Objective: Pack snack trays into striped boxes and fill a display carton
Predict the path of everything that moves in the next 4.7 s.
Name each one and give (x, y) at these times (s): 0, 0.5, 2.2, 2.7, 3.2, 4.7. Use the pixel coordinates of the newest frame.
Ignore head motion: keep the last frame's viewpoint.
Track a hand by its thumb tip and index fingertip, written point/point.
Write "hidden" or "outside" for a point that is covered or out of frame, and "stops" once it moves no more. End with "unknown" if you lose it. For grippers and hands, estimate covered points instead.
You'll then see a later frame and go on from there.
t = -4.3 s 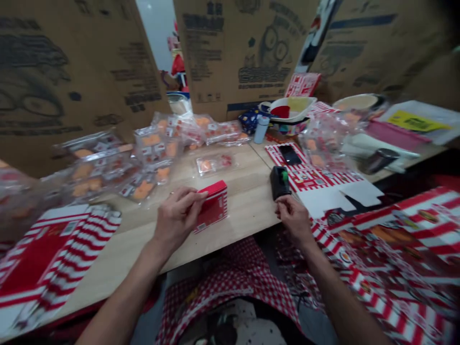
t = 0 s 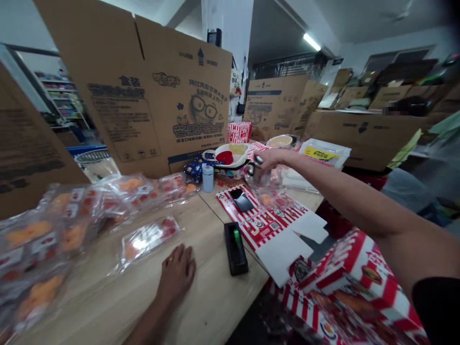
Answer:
steel mug with black handle: (262, 175) outside (97, 322) (133, 295) stops
round black mug lid: hidden outside (196, 281) stops
light blue thermos bottle: (208, 179) (208, 179) (208, 179) (207, 186) hidden outside
light blue thermos cap: (208, 169) (208, 169) (208, 169) hidden hidden outside
left hand: (190, 261)/(192, 249) outside (62, 334)/outside unknown
right hand: (262, 176)/(255, 164) outside (188, 222)/(194, 215) (197, 175)/(202, 170) unknown

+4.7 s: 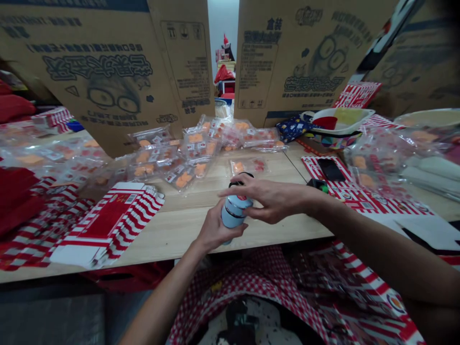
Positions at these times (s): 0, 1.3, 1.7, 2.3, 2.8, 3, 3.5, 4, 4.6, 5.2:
light blue thermos bottle: (231, 217) (233, 177) (234, 177) (242, 184) (243, 197) (244, 206) (243, 215) (253, 204) (261, 204) (267, 202)
light blue thermos cap: (239, 200) (300, 173) (300, 175) (270, 165) (255, 185) (256, 195) (258, 196) (263, 193) (272, 194) (282, 191)
left hand: (246, 226)/(239, 208) (235, 190)/(230, 177) (234, 189)/(230, 178) (251, 192)/(243, 179) (249, 210)/(249, 189) (247, 216)/(249, 197) (250, 224)/(251, 210) (256, 213)/(254, 196) (264, 216)/(261, 195) (269, 217)/(269, 198)
right hand: (242, 216)/(223, 205) (291, 185)/(285, 170) (291, 187)/(285, 172) (262, 180)/(258, 163) (253, 203)/(245, 186) (248, 208)/(249, 197) (253, 214)/(242, 207) (255, 194)/(249, 184) (268, 188)/(258, 175) (276, 189)/(268, 176)

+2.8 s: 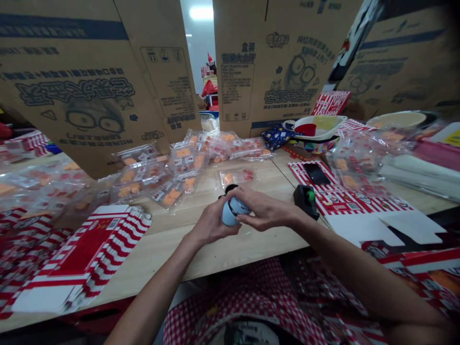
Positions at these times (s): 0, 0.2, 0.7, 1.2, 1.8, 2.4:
light blue thermos bottle: (229, 216) (231, 225) (228, 237) (239, 222) (248, 221) (254, 220)
light blue thermos cap: (238, 205) (240, 214) (238, 218) (246, 211) (257, 212) (264, 210)
left hand: (238, 227)/(236, 205) (237, 234)/(238, 213) (240, 242)/(240, 227) (246, 230)/(242, 212) (253, 232)/(249, 210) (259, 234)/(257, 213)
right hand: (240, 221)/(231, 203) (235, 227)/(236, 214) (240, 234)/(229, 226) (241, 211)/(236, 200) (254, 204)/(244, 191) (261, 205)/(254, 191)

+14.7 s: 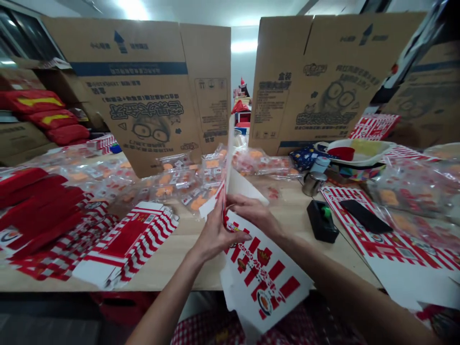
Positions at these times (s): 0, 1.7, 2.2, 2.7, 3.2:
red and white striped display carton: (252, 254) (230, 229) (223, 224) (224, 242) (253, 247)
left hand: (248, 234)/(231, 196) (200, 196)/(203, 191) (205, 192)/(205, 186) (171, 240)/(191, 211) (213, 242)/(207, 258)
right hand: (235, 208)/(226, 209) (262, 191)/(254, 188) (253, 199)/(250, 180) unknown

